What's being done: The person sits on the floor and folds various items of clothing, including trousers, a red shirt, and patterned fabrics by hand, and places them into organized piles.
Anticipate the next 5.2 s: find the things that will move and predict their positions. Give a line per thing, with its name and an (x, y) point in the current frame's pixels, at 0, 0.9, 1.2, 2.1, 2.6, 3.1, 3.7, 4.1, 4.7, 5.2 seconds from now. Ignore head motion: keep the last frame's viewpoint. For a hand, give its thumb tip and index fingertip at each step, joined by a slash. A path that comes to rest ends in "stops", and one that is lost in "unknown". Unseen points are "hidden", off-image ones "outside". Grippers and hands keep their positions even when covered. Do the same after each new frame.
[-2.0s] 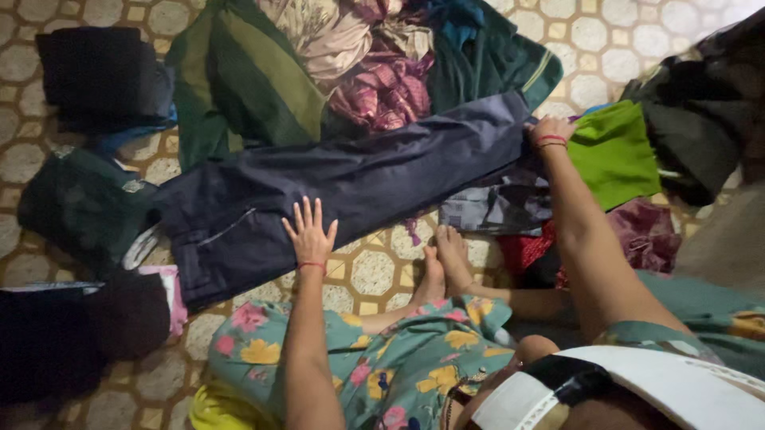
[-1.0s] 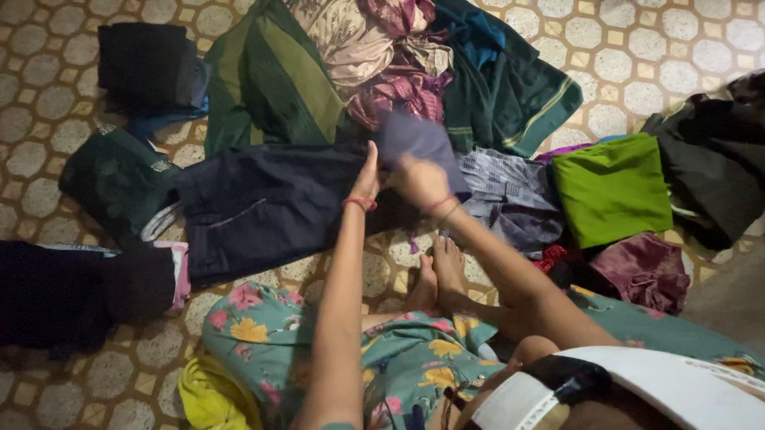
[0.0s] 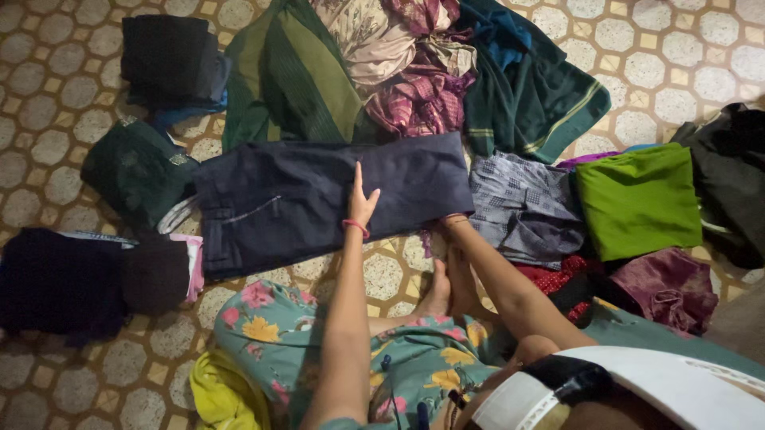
navy blue trousers: (335, 201) (334, 198) (333, 201) (335, 194) (333, 202) (343, 202) (359, 198) (356, 200) stops
left hand: (378, 190)/(358, 163) (363, 183)/(350, 157) (367, 179)/(355, 148) (356, 216)/(332, 184) (348, 208)/(327, 186) (328, 218)/(298, 199) (380, 183)/(360, 175) (382, 180)/(365, 171) (392, 206)/(371, 184) (389, 208)/(370, 185)
right hand: (415, 196)/(421, 191) (413, 192)/(418, 193) (413, 191)/(419, 192) (440, 177)/(447, 174) (446, 163)/(456, 168) (450, 159)/(458, 155) (485, 153)/(481, 176) (482, 152)/(476, 171) (476, 161)/(474, 168) (493, 169)/(504, 154)

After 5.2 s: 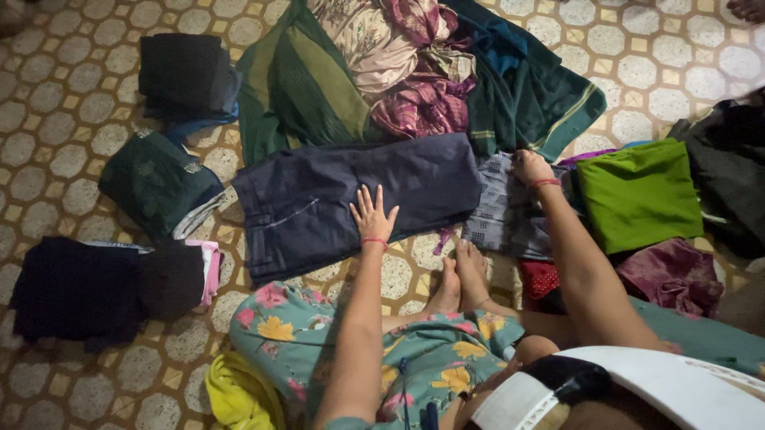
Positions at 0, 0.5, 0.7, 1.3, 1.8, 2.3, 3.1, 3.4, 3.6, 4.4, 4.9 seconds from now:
navy blue trousers: (361, 201) (361, 201) (361, 201) (361, 201) (361, 201) (361, 201) (361, 201) (361, 201) (361, 201) (365, 193) (430, 186)
grey patterned folded shirt: (516, 205) (523, 214) (521, 210) (444, 211) (274, 219) (266, 219) (252, 239) (246, 242) (230, 249) (239, 317) (239, 317)
left hand: (398, 207)/(378, 185) (398, 209)/(378, 183) (396, 217)/(376, 186) (413, 222)/(402, 194) (271, 211)/(274, 205) (279, 204)/(281, 219) (274, 212)/(256, 213) (269, 212)/(262, 219) (273, 216)/(266, 217) (261, 223)/(238, 226) (310, 219)/(302, 235)
right hand: (501, 165)/(511, 150) (508, 189)/(515, 190) (518, 187)/(531, 181) (476, 169)/(489, 151) (340, 169)/(342, 177) (343, 196)/(357, 194) (363, 190)/(366, 185) (352, 182)/(361, 176) (351, 186)/(363, 186) (458, 160)/(475, 167) (536, 131)/(534, 136)

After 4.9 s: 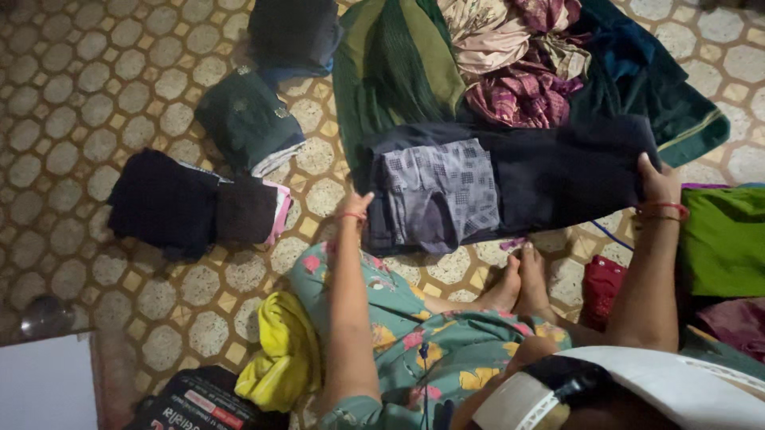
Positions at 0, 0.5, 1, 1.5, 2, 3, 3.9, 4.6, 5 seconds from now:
navy blue trousers: (508, 182) (434, 178) (429, 181) (435, 191) (435, 191) (432, 194) (732, 131) outside outside
grey patterned folded shirt: (439, 193) (439, 193) hidden hidden hidden hidden (712, 190) outside hidden
left hand: (375, 191)/(363, 205) (365, 167)/(375, 177) (388, 181)/(376, 182) (430, 179)/(423, 154) (410, 193)/(392, 177) (394, 208)/(375, 209) (653, 127)/(651, 103) (747, 175)/(736, 150) (488, 168)/(489, 163)
right hand: (634, 150)/(629, 155) (401, 180)/(411, 150) (432, 183)/(437, 164) (427, 177)/(430, 155) (464, 192)/(477, 169) (483, 202)/(483, 201) outside outside outside

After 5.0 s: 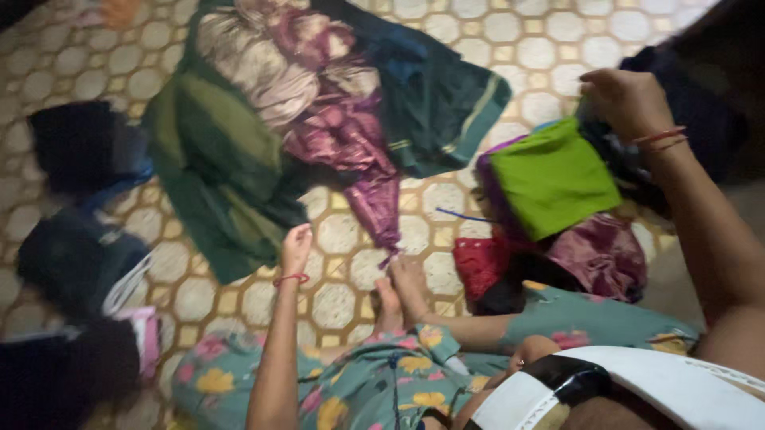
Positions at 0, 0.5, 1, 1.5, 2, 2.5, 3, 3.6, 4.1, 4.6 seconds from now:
large green striped cloth: (227, 155) (227, 155) (227, 155) (225, 165) (214, 181) (176, 206) (180, 217) stops
magenta satin garment: (350, 149) (350, 149) (350, 149) (354, 172) (347, 220) stops
bright red garment: hidden hidden hidden hidden hidden (205, 197) (205, 197) (205, 197) (218, 193) (247, 176)
black leggings: hidden hidden hidden hidden hidden (220, 172) (220, 172) (220, 172) (213, 164) (304, 238)
left hand: (311, 229)/(311, 222) (292, 267)/(268, 256) (307, 274)/(274, 257) (301, 271)/(270, 258) (291, 222)/(261, 205) (178, 292)/(185, 275) (222, 285)/(197, 276) (223, 266)/(226, 258) (220, 260)/(225, 253) (244, 252)/(253, 236)
right hand: (583, 90)/(586, 82) (337, 187)/(343, 184) (309, 189)/(291, 155) (339, 217)/(337, 201) (349, 303)/(345, 288) (347, 300)/(342, 287) (336, 296)/(327, 281) (226, 224)/(207, 193) (248, 197)/(242, 178) (272, 164)/(268, 141)

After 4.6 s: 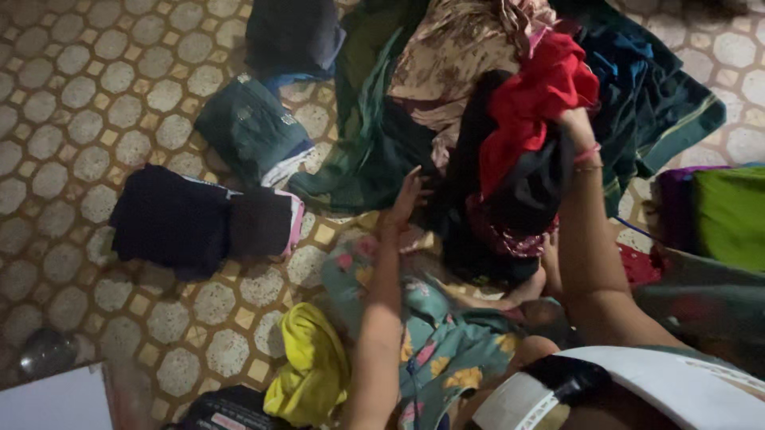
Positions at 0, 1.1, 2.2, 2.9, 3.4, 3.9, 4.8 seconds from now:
bright red garment: (535, 102) (476, 161) (471, 213) (577, 267) stops
black leggings: (526, 185) (477, 165) (451, 151) (499, 192) (507, 183) (493, 184) (579, 181)
left hand: (416, 180)/(419, 169) (482, 179)/(487, 153) (453, 200)/(450, 195) (484, 168)/(460, 147) (511, 214)/(493, 177) (451, 151)/(465, 128) unknown
right hand: (537, 102)/(540, 78) (596, 127)/(594, 120) (557, 165)/(555, 157) (508, 181)/(499, 174) (532, 185)/(520, 153) (519, 180)/(526, 167) unknown

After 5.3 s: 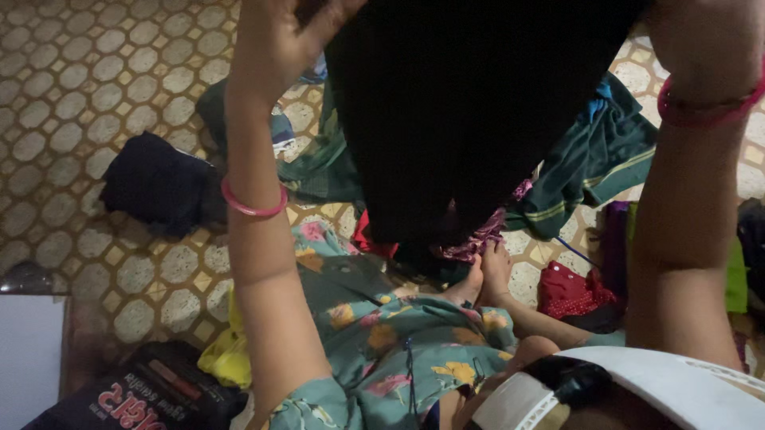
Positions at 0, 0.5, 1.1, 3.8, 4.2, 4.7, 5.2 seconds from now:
black leggings: (466, 102) (476, 108) (465, 112) (502, 67) (517, 92) (546, 125) (520, 155)
left hand: (348, 12)/outside (381, 53)/(351, 37) outside (367, 171)/(364, 167) (325, 170)/(323, 161) (343, 194)/(341, 183) (296, 167)/(296, 158)

